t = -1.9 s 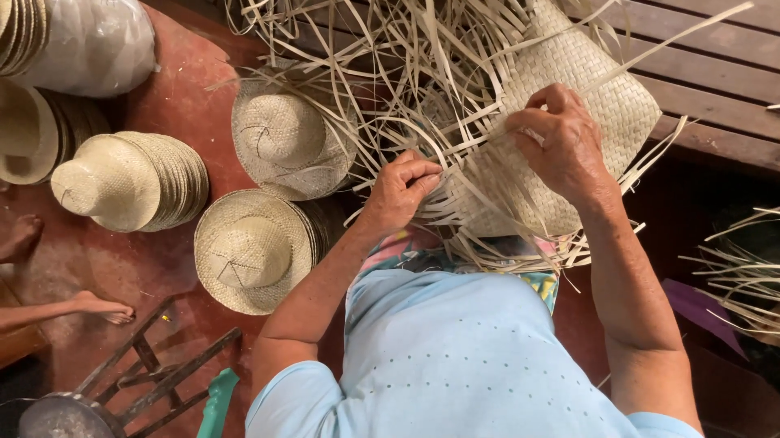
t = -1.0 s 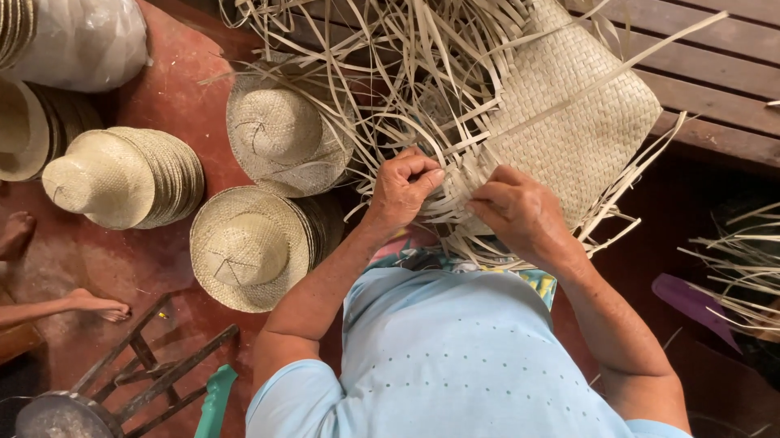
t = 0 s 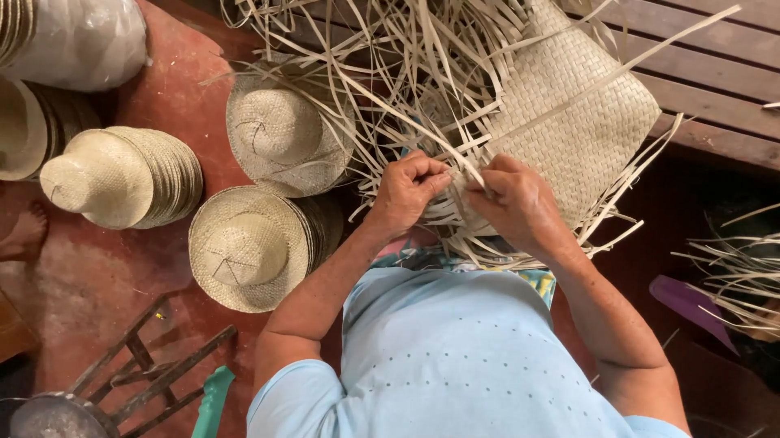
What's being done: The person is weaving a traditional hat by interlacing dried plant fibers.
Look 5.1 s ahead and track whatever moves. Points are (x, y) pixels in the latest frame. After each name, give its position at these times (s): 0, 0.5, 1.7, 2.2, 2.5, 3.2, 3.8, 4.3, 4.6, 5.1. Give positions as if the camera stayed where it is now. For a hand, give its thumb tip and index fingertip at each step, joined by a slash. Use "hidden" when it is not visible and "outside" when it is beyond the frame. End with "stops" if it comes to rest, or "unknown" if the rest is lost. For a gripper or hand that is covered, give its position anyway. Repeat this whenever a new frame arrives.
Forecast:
left hand: (452, 175)/(451, 175) (451, 178)/(446, 177) (447, 166)/(447, 172) (459, 170)/(455, 178) (461, 169)/(449, 183) (353, 105)/(357, 117) (447, 170)/(445, 176) (437, 227)/(423, 224) (438, 163)/(422, 161) (439, 175)/(437, 173)
right hand: (468, 200)/(475, 190) (467, 175)/(449, 168) (453, 178)/(453, 174) (615, 169)/(621, 159) (691, 173)/(721, 148) (481, 214)/(493, 225) (474, 159)/(472, 149) (413, 206)/(408, 185) (477, 197)/(482, 198) (473, 207)/(481, 206)

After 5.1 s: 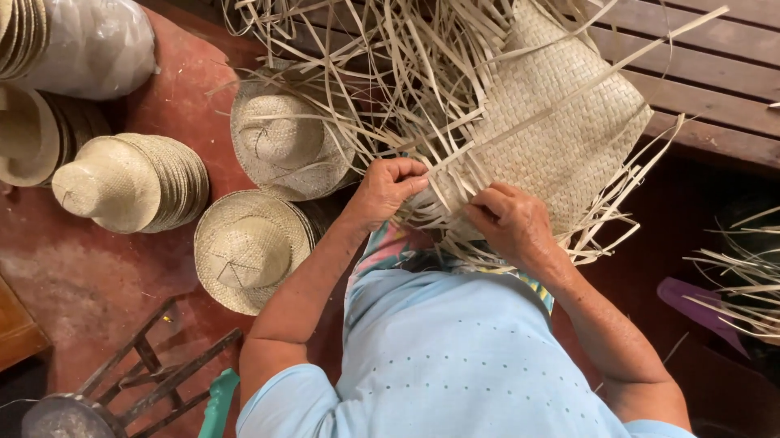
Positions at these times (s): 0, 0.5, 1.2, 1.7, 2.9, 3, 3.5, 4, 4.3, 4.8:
left hand: (432, 178)/(431, 176) (432, 184)/(434, 174) (433, 184)/(436, 172) (438, 186)/(446, 179) (446, 189)/(448, 185) (447, 188)/(449, 186) (448, 191)/(446, 188) (448, 187)/(447, 189) (444, 181)/(439, 192) (442, 174)/(435, 189)
right hand: (468, 210)/(475, 209) (473, 207)/(474, 198) (449, 216)/(456, 176) (441, 177)/(434, 179) (443, 174)/(437, 172) (441, 172)/(436, 168) (470, 180)/(466, 186) (462, 172)/(469, 179) (479, 159)/(478, 158) (455, 167)/(453, 164)

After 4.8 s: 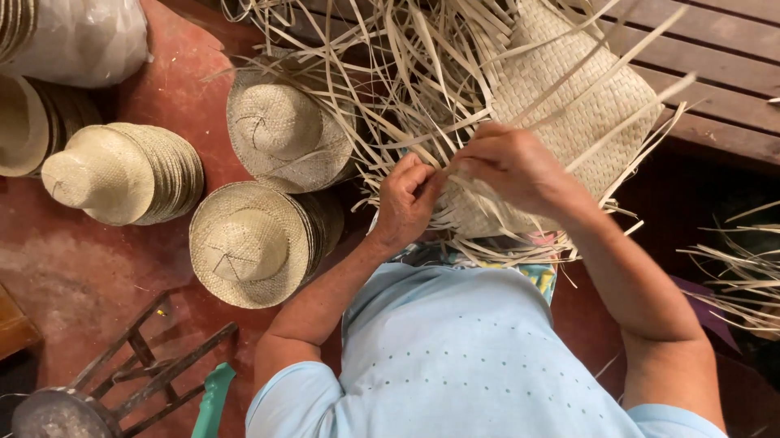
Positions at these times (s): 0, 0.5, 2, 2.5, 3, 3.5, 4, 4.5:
left hand: (445, 172)/(437, 187) (444, 174)/(441, 186) (450, 179)/(445, 185) (446, 174)/(447, 186) (448, 176)/(425, 203) (454, 170)/(430, 202) (456, 175)/(429, 204) (454, 174)/(424, 196)
right hand: (458, 165)/(456, 162) (453, 201)/(458, 194) (453, 163)/(449, 153) (444, 164)/(439, 156) (451, 209)/(452, 200) (466, 186)/(473, 179) (471, 200)/(476, 194) (470, 197)/(470, 195)

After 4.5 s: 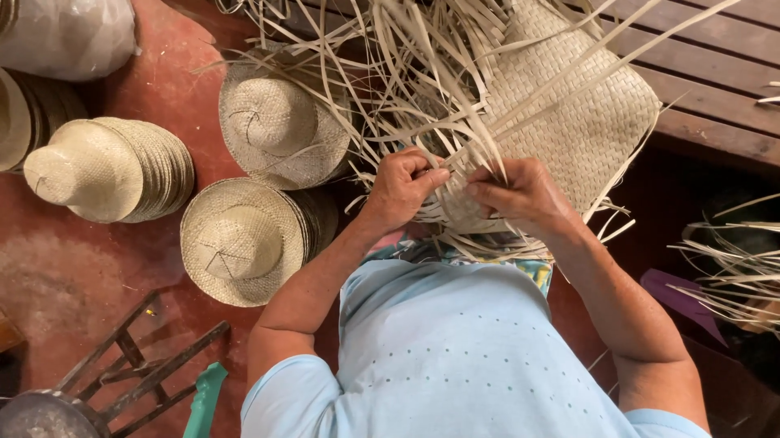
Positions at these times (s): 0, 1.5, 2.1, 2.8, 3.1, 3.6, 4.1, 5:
left hand: (452, 170)/(421, 192) (459, 159)/(440, 186) (461, 154)/(431, 154) (475, 150)/(458, 166) (474, 151)/(461, 164) (471, 153)/(453, 174) (469, 154)/(456, 170) (479, 150)/(461, 171)
right hand: (468, 193)/(468, 191) (464, 186)/(477, 183) (481, 177)/(501, 171) (482, 183)/(485, 181) (491, 181)/(483, 179) (493, 169)/(487, 182) (491, 172)/(501, 196) (469, 143)/(494, 155)

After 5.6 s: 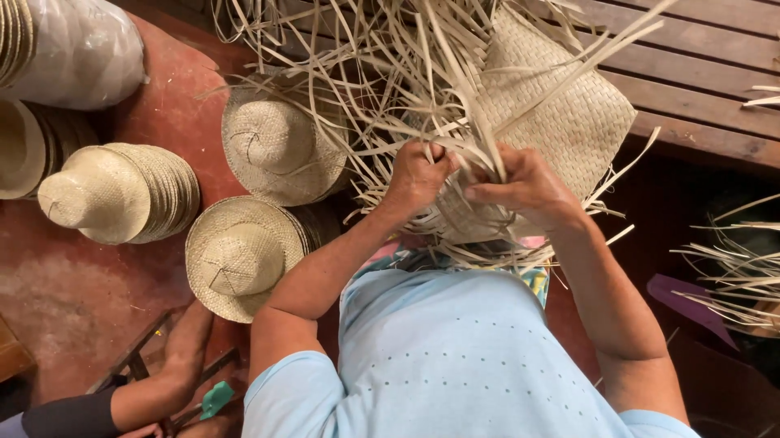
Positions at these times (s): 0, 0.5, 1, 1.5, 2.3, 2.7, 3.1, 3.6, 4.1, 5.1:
partly woven straw hat with loose fibers: (514, 125) (513, 125) (510, 126) (507, 124) (511, 127) (513, 121) (603, 18) (541, 98) (549, 109) (554, 95)
left hand: (458, 150)/(435, 176) (465, 153)/(447, 176) (426, 101)/(431, 110) (347, 121)/(343, 135) (467, 173)/(455, 186) (516, 142)/(504, 143) (538, 37)/(517, 34) (474, 171)/(454, 178) (485, 190)/(451, 196) (485, 153)/(474, 161)
right hand: (469, 199)/(479, 192) (524, 251)/(522, 233) (485, 216)/(491, 227) (481, 221)/(490, 230) (626, 156)/(610, 149) (612, 75)/(631, 113) outside (647, 120)/(646, 133) (466, 95)/(446, 89) (495, 164)/(490, 152)

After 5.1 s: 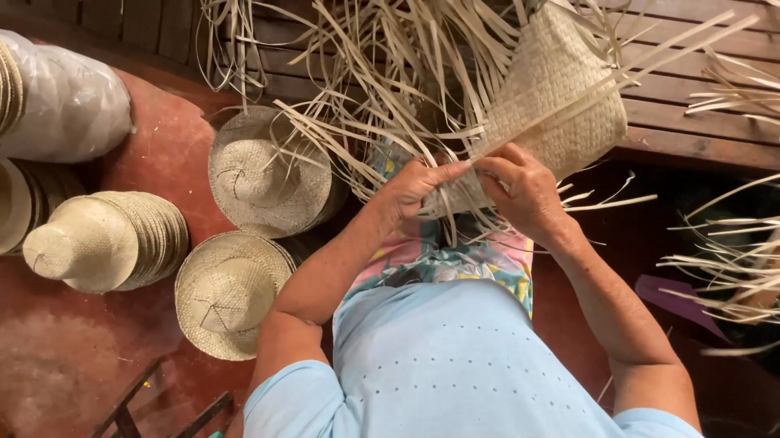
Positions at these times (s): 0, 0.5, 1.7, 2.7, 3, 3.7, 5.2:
partly woven straw hat with loose fibers: (528, 107) (525, 107) (520, 105) (529, 109) (528, 108) (526, 110) (509, 113)
left hand: (472, 163)/(463, 172) (466, 181)/(467, 168) (461, 178)/(462, 160) (467, 162)/(455, 173) (464, 168)/(452, 176) (470, 178)/(462, 172) (419, 174)/(418, 180)
right hand: (482, 173)/(476, 163) (471, 123)/(476, 120) (473, 166)/(463, 157) (406, 226)/(409, 225) (411, 219)/(395, 211) (404, 190)/(407, 173) (464, 182)/(468, 198)

